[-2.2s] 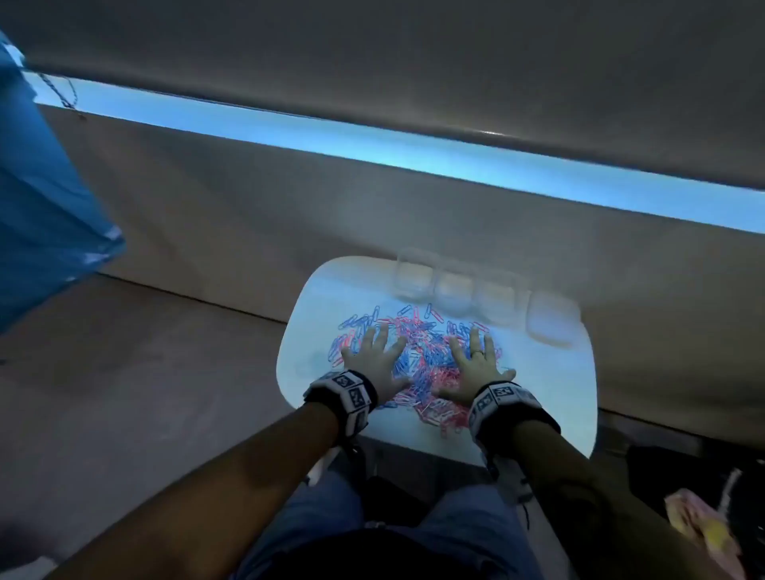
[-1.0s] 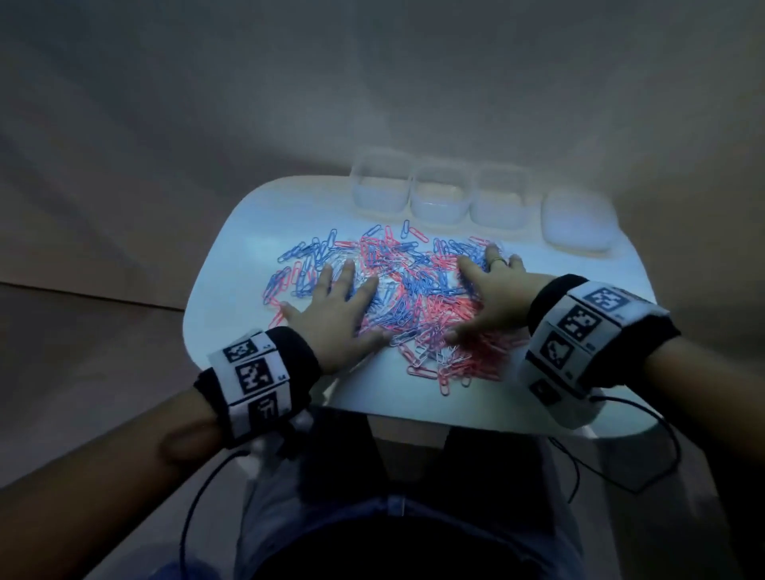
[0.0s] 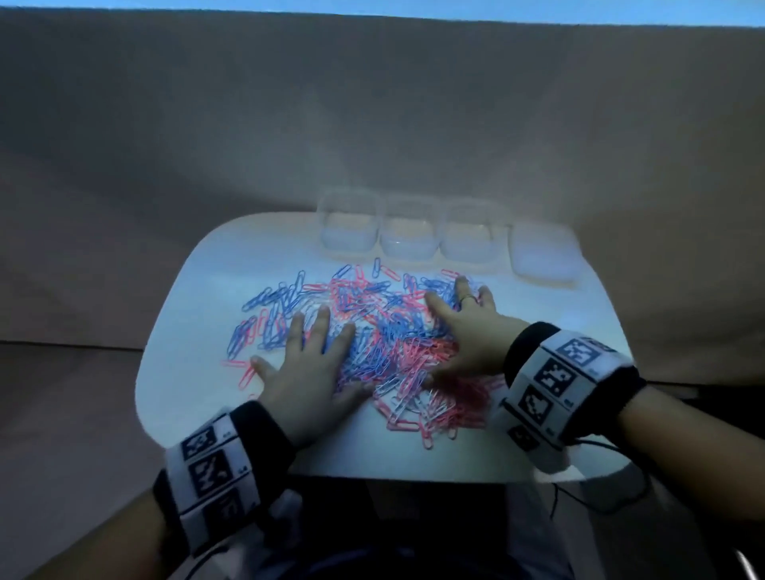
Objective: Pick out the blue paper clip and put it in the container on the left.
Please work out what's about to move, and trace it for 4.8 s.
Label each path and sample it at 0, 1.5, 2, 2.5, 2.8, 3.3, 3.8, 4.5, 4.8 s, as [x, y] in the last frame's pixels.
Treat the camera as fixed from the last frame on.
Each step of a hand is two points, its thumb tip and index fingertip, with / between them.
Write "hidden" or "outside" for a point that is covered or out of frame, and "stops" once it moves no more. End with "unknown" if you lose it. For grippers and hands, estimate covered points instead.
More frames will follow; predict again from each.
bunch of blue paper clips: hidden hidden [394, 312] [358, 329] [326, 331] [360, 346] [377, 350] [396, 340] [365, 345]
left hand: [377, 385]/[356, 320] [400, 346]/[390, 318] [375, 282]/[409, 270] [360, 297]/[378, 267] [316, 290]/[334, 268] [350, 301]/[377, 280] [372, 307]/[402, 285] [342, 299]/[414, 284] [337, 303]/[387, 289]
right hand: [420, 385]/[427, 288] [459, 300]/[460, 299] [394, 329]/[403, 314] [398, 275]/[412, 257] [468, 337]/[455, 303] [478, 318]/[451, 299] [471, 315]/[474, 304] [403, 315]/[390, 295] [479, 288]/[480, 273]

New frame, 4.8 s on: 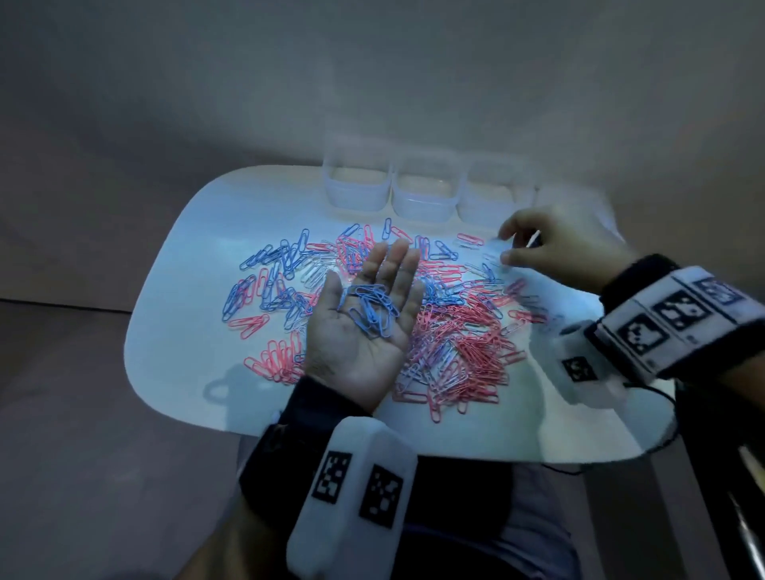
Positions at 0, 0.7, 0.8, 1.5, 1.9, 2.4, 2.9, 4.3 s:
bunch of blue paper clips: [371, 310] [336, 309] [339, 307] [337, 307] [342, 306] [343, 311] [350, 308] [373, 302]
left hand: [341, 263]/[397, 248] [320, 249]/[366, 248] [326, 261]/[367, 245] [322, 257]/[362, 249] [319, 265]/[364, 247] [321, 268]/[363, 251] [330, 260]/[366, 253] [367, 264]/[399, 252]
right hand: [498, 255]/[499, 239] [446, 252]/[443, 254] [448, 252]/[446, 255] [455, 248]/[448, 255] [453, 255]/[453, 261] [453, 246]/[462, 249] [410, 224]/[421, 222] [404, 225]/[430, 236]

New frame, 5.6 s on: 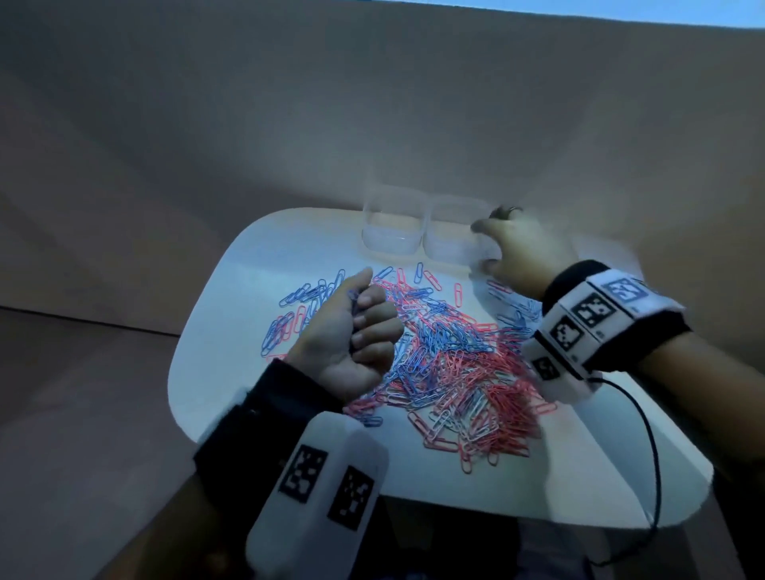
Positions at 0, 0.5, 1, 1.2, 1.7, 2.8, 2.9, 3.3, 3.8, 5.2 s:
clear plastic container: [457, 231] [463, 222] [446, 261] [447, 249] [329, 214] [307, 230] stops
bunch of blue paper clips: hidden [365, 207] [430, 269] [439, 269] [331, 240] [309, 248] stops
bunch of blue paper clips: hidden hidden hidden hidden hidden hidden hidden hidden [396, 316] [364, 344]
left hand: [371, 264]/[360, 304] [398, 167]/[382, 191] [468, 231]/[456, 244] [445, 203]/[438, 197] [295, 214]/[292, 210] [287, 194]/[258, 215] [284, 194]/[276, 219] [303, 281]/[330, 292] [344, 290]/[402, 295] [334, 303]/[386, 294]
right hand: [481, 260]/[472, 229] [504, 229]/[487, 236] [480, 287]/[453, 277] [488, 300]/[478, 292] [466, 243]/[447, 223] [402, 282]/[415, 275] [360, 359]/[386, 335] [389, 367]/[395, 347] [390, 338]/[383, 320] [455, 355]/[445, 348]

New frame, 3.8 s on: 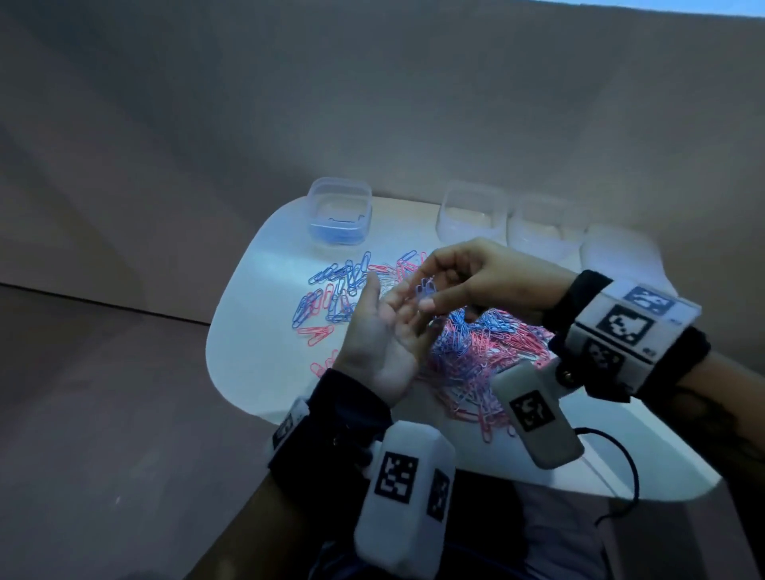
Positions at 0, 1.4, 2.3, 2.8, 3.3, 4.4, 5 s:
bunch of blue paper clips: [424, 289] [391, 318] [405, 318] [375, 321] [409, 328] [414, 315] [432, 322]
left hand: [374, 266]/[430, 270] [364, 278]/[414, 269] [385, 282]/[431, 272] [366, 280]/[385, 279] [393, 289]/[429, 281] [400, 280]/[433, 270] [417, 287]/[452, 280]
right hand: [418, 310]/[412, 294] [477, 332]/[467, 327] [478, 245]/[481, 247] [495, 330]/[500, 306] [507, 313]/[522, 308] [475, 315]/[485, 294] [473, 291]/[464, 288]

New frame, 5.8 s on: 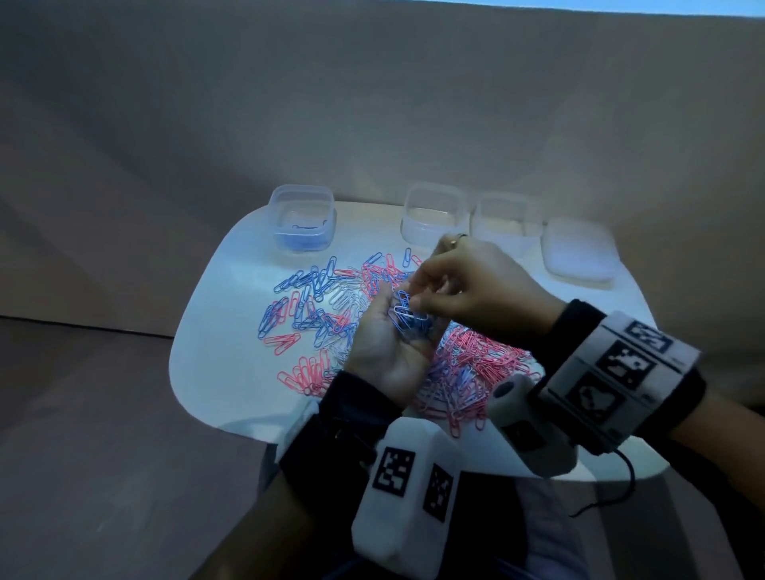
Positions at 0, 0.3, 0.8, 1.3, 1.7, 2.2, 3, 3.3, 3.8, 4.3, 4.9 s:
clear plastic container: [302, 218] [302, 218] [302, 218] [297, 209] [313, 218] [320, 217] stops
bunch of blue paper clips: [409, 316] [415, 321] [400, 322] [269, 241] [309, 202] [318, 227] stops
bunch of blue paper clips: hidden hidden hidden hidden hidden hidden hidden hidden hidden [291, 273] [275, 324]
left hand: [388, 278]/[433, 274] [397, 285]/[440, 281] [386, 287]/[413, 285] [283, 209]/[283, 225] [329, 169]/[335, 196] [298, 274]/[281, 261] [294, 326]/[286, 289] [297, 338]/[291, 321] [328, 316]/[307, 307] [269, 236]/[331, 231] [222, 295]/[296, 266]
right hand: [408, 300]/[404, 295] [408, 289]/[411, 298] [476, 298]/[475, 308] [315, 229]/[304, 206] [339, 233]/[345, 239] [403, 225]/[397, 215] [320, 295]/[279, 258] [315, 293]/[294, 275] [326, 287]/[333, 290] [289, 287]/[302, 286] [346, 321]/[359, 306]

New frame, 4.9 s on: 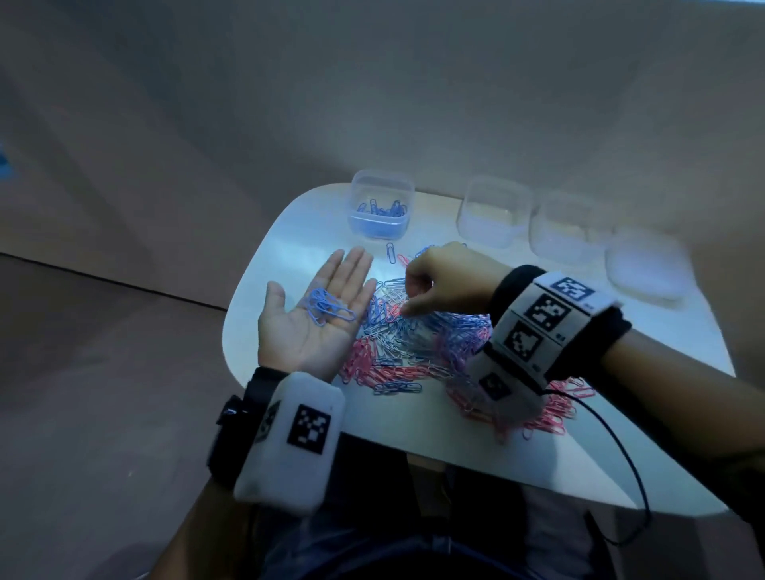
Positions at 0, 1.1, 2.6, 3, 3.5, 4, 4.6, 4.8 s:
bunch of blue paper clips: [327, 306] [312, 321] [387, 343] [379, 322] [340, 190] [392, 203] stops
left hand: [279, 272]/[354, 250] [262, 282]/[335, 260] [369, 304]/[418, 286] [366, 279]/[407, 273] [346, 151]/[357, 174] [382, 184]/[361, 177] [378, 216]/[369, 204] [385, 255]/[407, 241]
right hand: [397, 311]/[412, 297] [399, 308]/[400, 292] [454, 375]/[471, 378] [411, 269]/[411, 274] [406, 227]/[403, 239] [427, 211]/[421, 206] [430, 261]/[427, 256] [431, 260]/[429, 252]

